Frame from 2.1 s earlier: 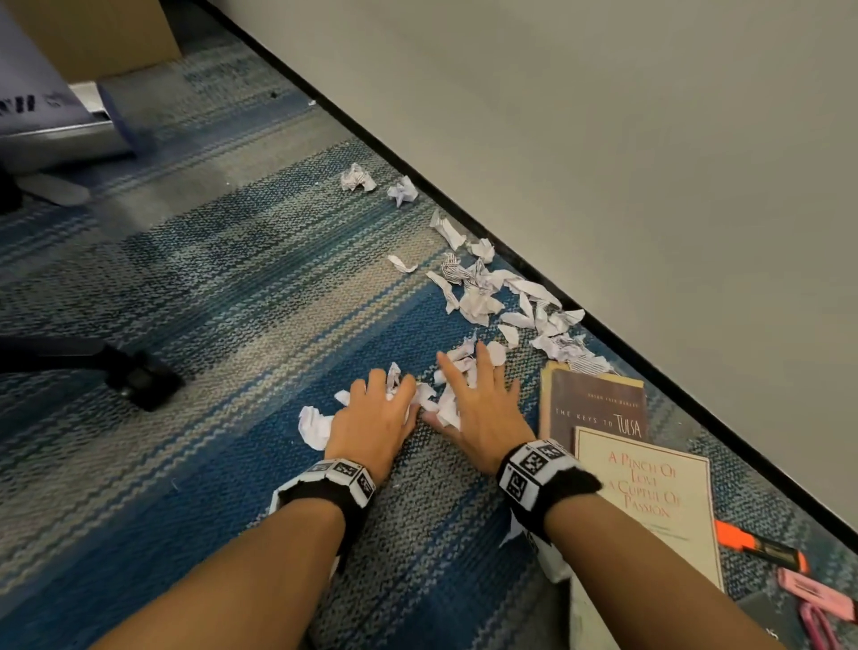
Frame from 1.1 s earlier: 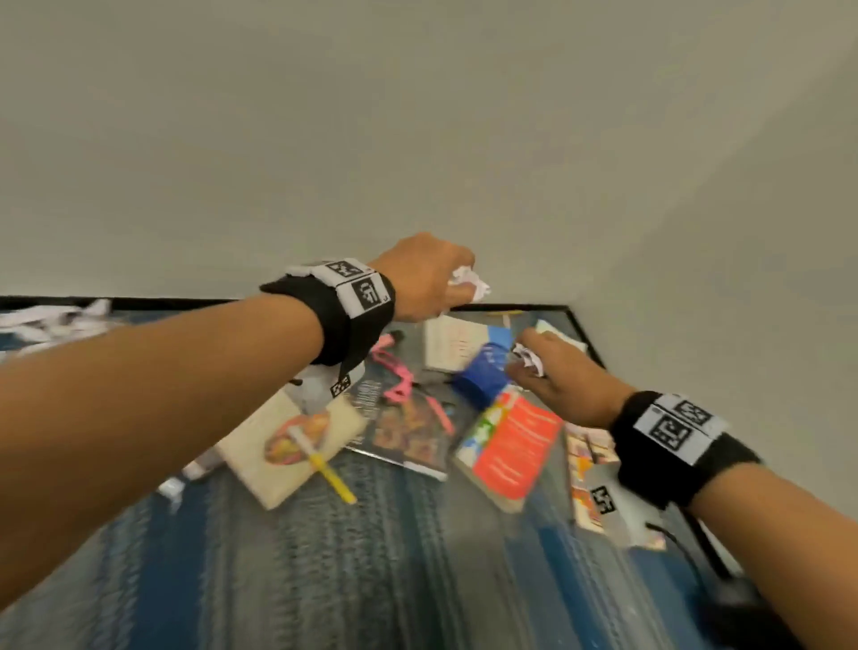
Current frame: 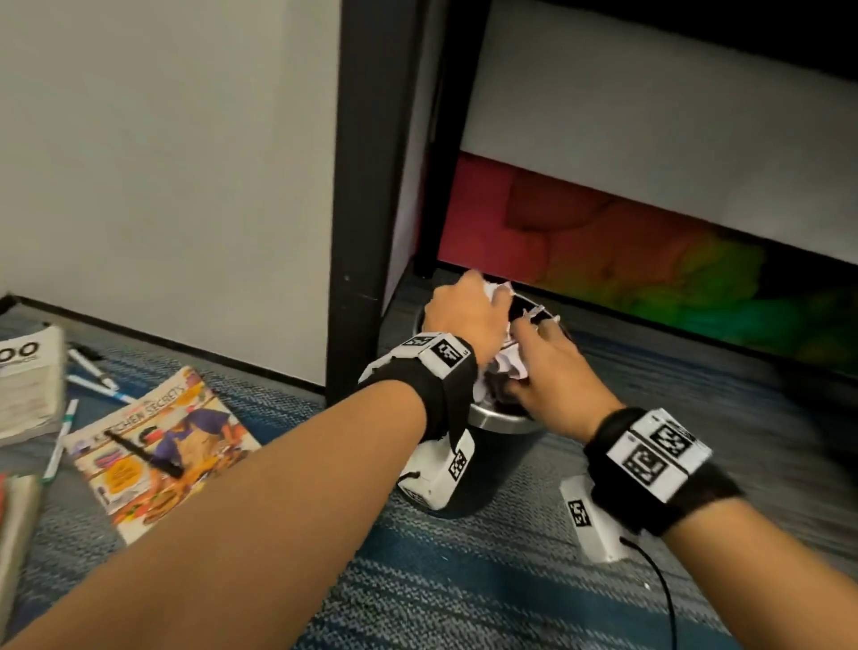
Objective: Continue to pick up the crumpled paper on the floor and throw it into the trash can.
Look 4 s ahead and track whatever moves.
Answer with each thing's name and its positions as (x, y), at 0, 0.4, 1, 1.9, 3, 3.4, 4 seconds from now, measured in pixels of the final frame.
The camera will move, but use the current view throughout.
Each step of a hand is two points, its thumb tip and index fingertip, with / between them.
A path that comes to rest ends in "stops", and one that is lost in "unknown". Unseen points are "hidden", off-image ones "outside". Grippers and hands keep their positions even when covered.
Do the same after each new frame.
handful of crumpled white paper: (496, 302) (488, 365) hidden hidden hidden hidden hidden
handful of crumpled white paper: (515, 357) (515, 378) hidden hidden hidden hidden hidden
left hand: (510, 281)/(493, 299) (485, 284)/(491, 303) (114, 390)/(135, 404) unknown
right hand: (500, 383)/(502, 338) (527, 381)/(503, 315) (39, 364)/(59, 344) unknown

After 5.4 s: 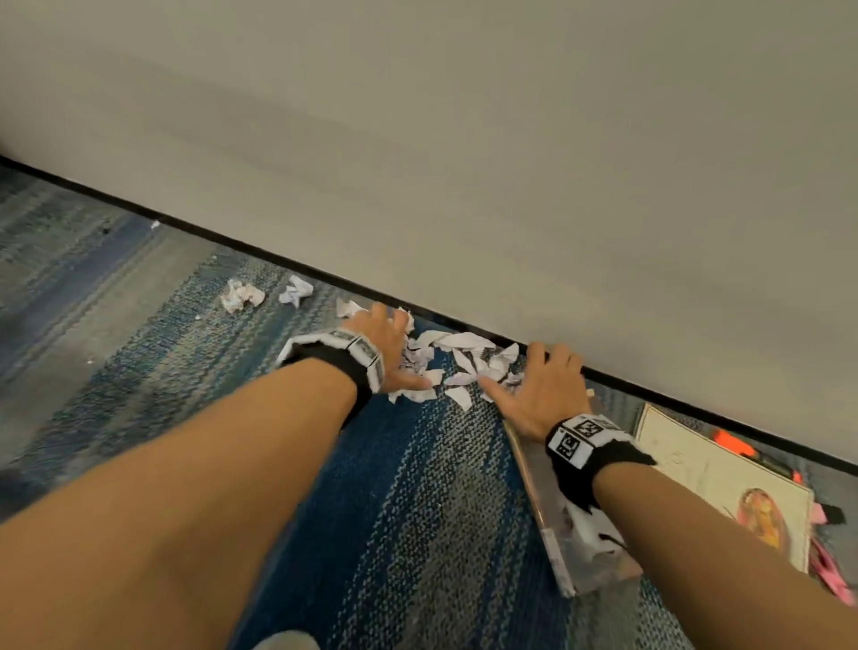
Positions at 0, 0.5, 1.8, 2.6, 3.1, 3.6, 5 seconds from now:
bunch of white paper scraps: (413, 355) (429, 347) (406, 388) (334, 374) (240, 299) (330, 296) (342, 408)
bunch of white paper scraps: (489, 366) (463, 369) (480, 400) (364, 319) (353, 326) (345, 330) (438, 378)
left hand: (431, 387)/(397, 321) (440, 374)/(426, 345) (417, 376)/(394, 378) (314, 376)/(318, 351) (252, 311)/(223, 303) (329, 301)/(319, 289) (353, 424)/(348, 415)
right hand: (484, 379)/(532, 365) (450, 404)/(466, 335) (462, 423)/(487, 398) (357, 317)/(356, 293) (354, 339)/(352, 328) (330, 341)/(344, 319) (427, 383)/(437, 380)

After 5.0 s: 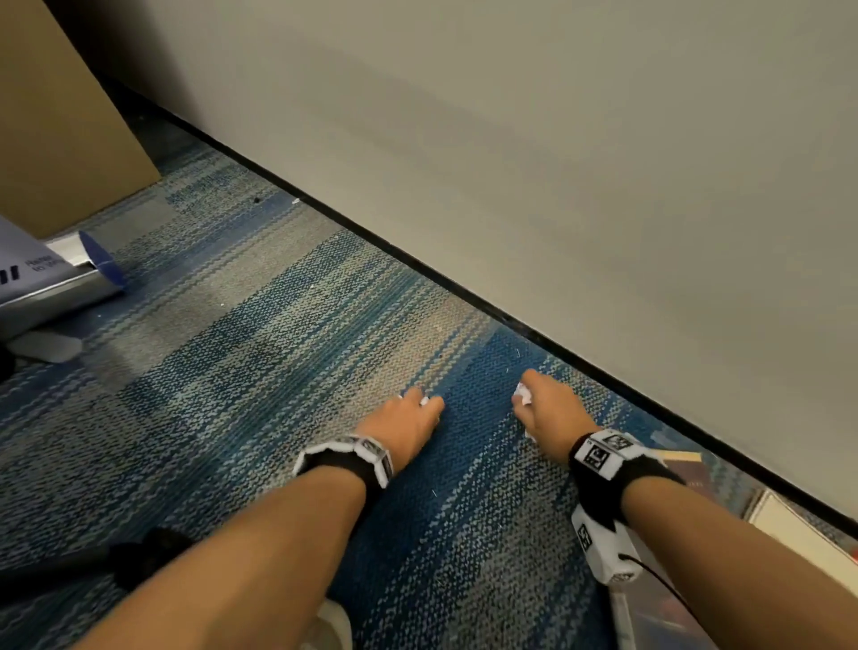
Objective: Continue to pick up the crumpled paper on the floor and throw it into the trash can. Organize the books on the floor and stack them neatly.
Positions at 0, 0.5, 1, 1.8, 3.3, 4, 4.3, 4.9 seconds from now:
bunch of white paper scraps: (421, 401) (454, 344) (801, 561) hidden hidden hidden hidden hidden
bunch of white paper scraps: (523, 395) (634, 427) outside hidden hidden hidden hidden hidden
left hand: (430, 418)/(426, 408) (473, 322)/(463, 321) outside/(835, 543) unknown
right hand: (512, 397)/(522, 397) (619, 418)/(622, 419) outside unknown

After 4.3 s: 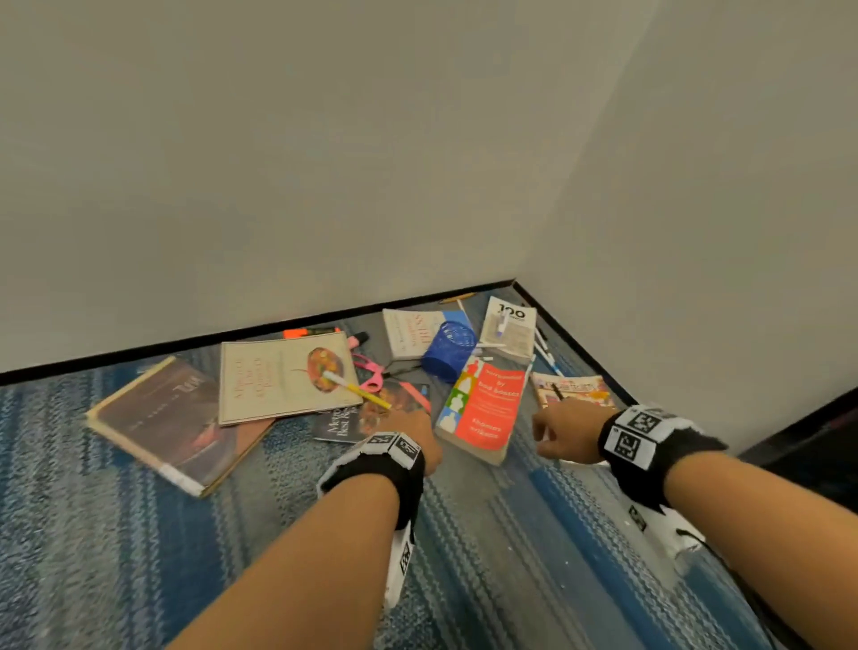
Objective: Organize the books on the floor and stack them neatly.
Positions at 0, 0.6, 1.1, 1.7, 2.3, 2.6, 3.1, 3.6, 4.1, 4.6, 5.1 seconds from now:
brown Keys to Tulsa book: (174, 425) (174, 425) (174, 425) (174, 425) (174, 425) (174, 425) (174, 425) (174, 425) (174, 425) (174, 425) (197, 399)
cream A Pinch of Love cookbook: (288, 377) (288, 377) (305, 357) (455, 297) (396, 395) (403, 411) (356, 413) (253, 394) (213, 407) (281, 469) hidden
Kitchen Secrets magazine: (574, 398) (574, 398) (574, 398) (582, 419) (576, 386) (558, 305) (413, 409) (285, 461) (269, 479) (338, 535) (338, 535)
yellow and white pen: (357, 390) (357, 390) (366, 380) (377, 399) stops
black pen: (558, 393) (558, 393) (558, 393) (558, 393) (556, 380) (526, 385) stops
left hand: (431, 442)/(419, 438) (271, 401)/(237, 403) (299, 371)/(269, 371) (445, 278)/(437, 267) (393, 401)/(388, 374) (391, 401)/(387, 385) (395, 440)/(378, 408) (272, 481)/(239, 450) (218, 480)/(193, 485) (218, 460)/(189, 509) (232, 425)/(223, 421)
right hand: (535, 445)/(536, 437) (357, 410)/(364, 407) (443, 415)/(439, 413) (583, 435)/(623, 445) (590, 392)/(594, 394) (574, 330)/(590, 332) (447, 438)/(433, 429) (313, 456)/(312, 411) (300, 444)/(314, 444) (352, 482)/(384, 492) (470, 426)/(514, 407)

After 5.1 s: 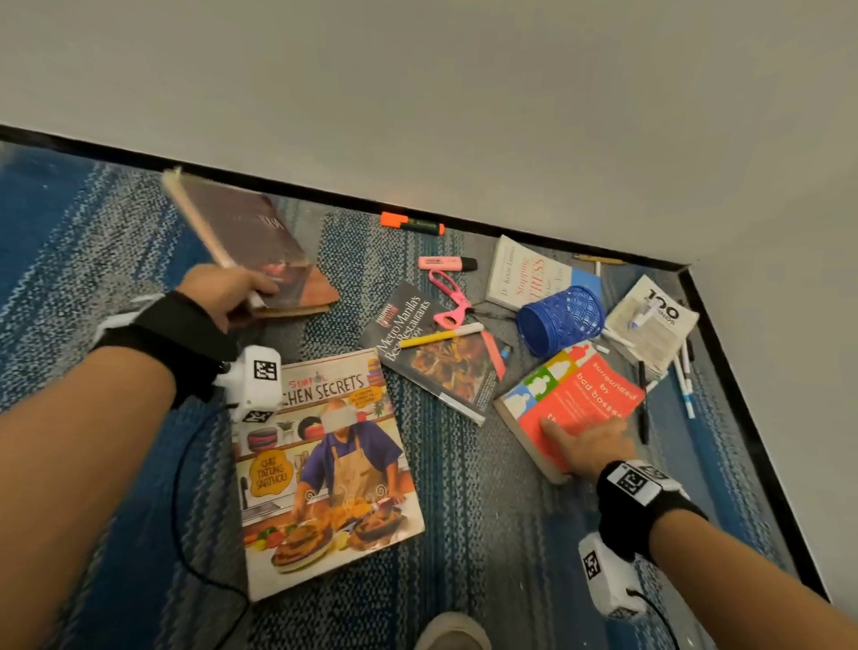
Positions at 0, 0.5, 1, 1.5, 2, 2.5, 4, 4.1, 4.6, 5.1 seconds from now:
brown Keys to Tulsa book: (251, 248) (358, 272) (383, 270) (281, 305) (278, 424) (267, 419) (212, 283) (340, 321) stops
red Surrounded by Bad Bosses book: (570, 406) (573, 396) (587, 227) (368, 303) (340, 411) (328, 396) (297, 352) (299, 351) (318, 419) (318, 419)
Metro Manila's Best Restaurants book: (438, 351) (438, 351) (438, 351) (438, 351) (438, 351) (438, 351) (438, 351) (438, 351) (443, 350) (468, 314)
yellow and white pen: (441, 335) (441, 335) (441, 335) (441, 335) (441, 335) (441, 335) (441, 335) (441, 335) (441, 335) (490, 292)
left hand: (276, 292)/(267, 284) (342, 320)/(338, 298) (363, 334)/(355, 287) (307, 336)/(312, 315) (238, 427)/(211, 447) (243, 405)/(227, 429) (254, 284)/(202, 277) (258, 274)/(211, 249) (450, 341)/(422, 355) (451, 306)/(445, 286)
right hand: (542, 421)/(611, 426) (555, 409)/(560, 411) (602, 245)/(615, 243) (393, 298)/(375, 309) (357, 423)/(352, 398) (345, 414)/(337, 398) (327, 270)/(322, 268) (358, 276)/(364, 265) (553, 331)/(569, 315) (549, 305)/(586, 315)

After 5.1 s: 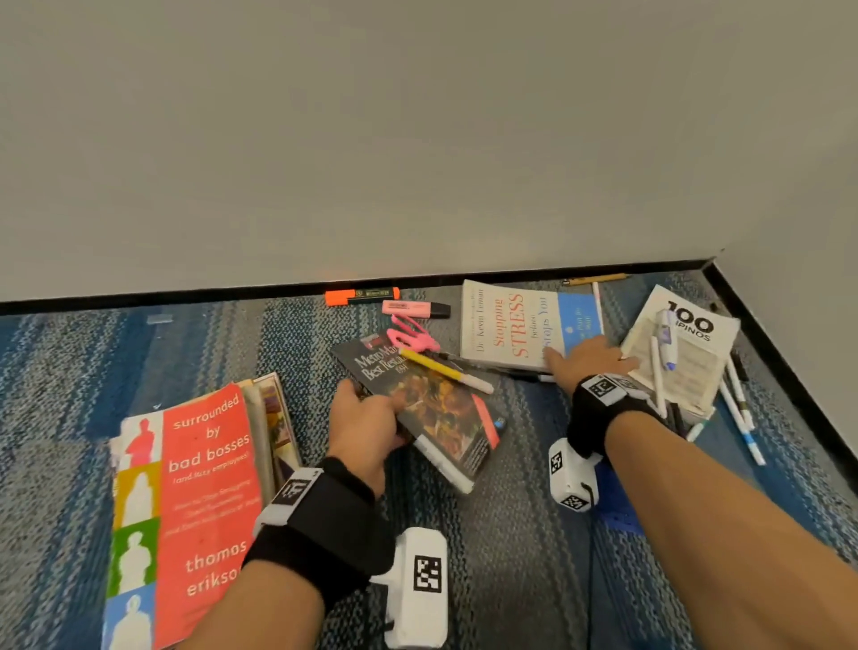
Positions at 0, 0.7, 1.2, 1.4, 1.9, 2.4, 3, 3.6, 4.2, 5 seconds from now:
red Surrounded by Bad Bosses book: (188, 516) (188, 516) (188, 516) (188, 516) outside outside (221, 615) stops
Metro Manila's Best Restaurants book: (422, 406) (144, 499) (153, 527) (166, 522) outside outside (172, 507) (202, 494) stops
white and blue Stopping Stress book: (531, 327) (495, 343) (397, 340) (356, 431) (313, 396) (217, 508) (176, 562) (132, 621) hidden hidden
white 100 Filipinos book: (680, 348) (680, 348) (680, 348) (680, 348) (680, 348) (680, 348) (680, 348) (680, 348) (680, 348) (658, 337)
yellow and white pen: (446, 371) (437, 397) stops
white and purple correction pen: (668, 339) (668, 339) (668, 339) (668, 339) (668, 339) (668, 339) (668, 339) (668, 339) (668, 339) (639, 320)
left hand: (398, 401)/(389, 377) (148, 451)/(157, 423) (204, 479)/(142, 509) (220, 480)/(169, 487) (86, 514)/(43, 470) outside (157, 483)/(127, 491) (390, 448)/(374, 425) (522, 548)/(438, 429) (516, 552)/(444, 429)
right hand: (541, 352)/(591, 352) (501, 367)/(526, 362) (431, 316)/(446, 262) (394, 396)/(398, 341) (329, 303)/(343, 256) (241, 585)/(251, 579) (202, 482)/(222, 496) (488, 388)/(494, 415) (701, 413)/(709, 437) (667, 373)/(665, 375)

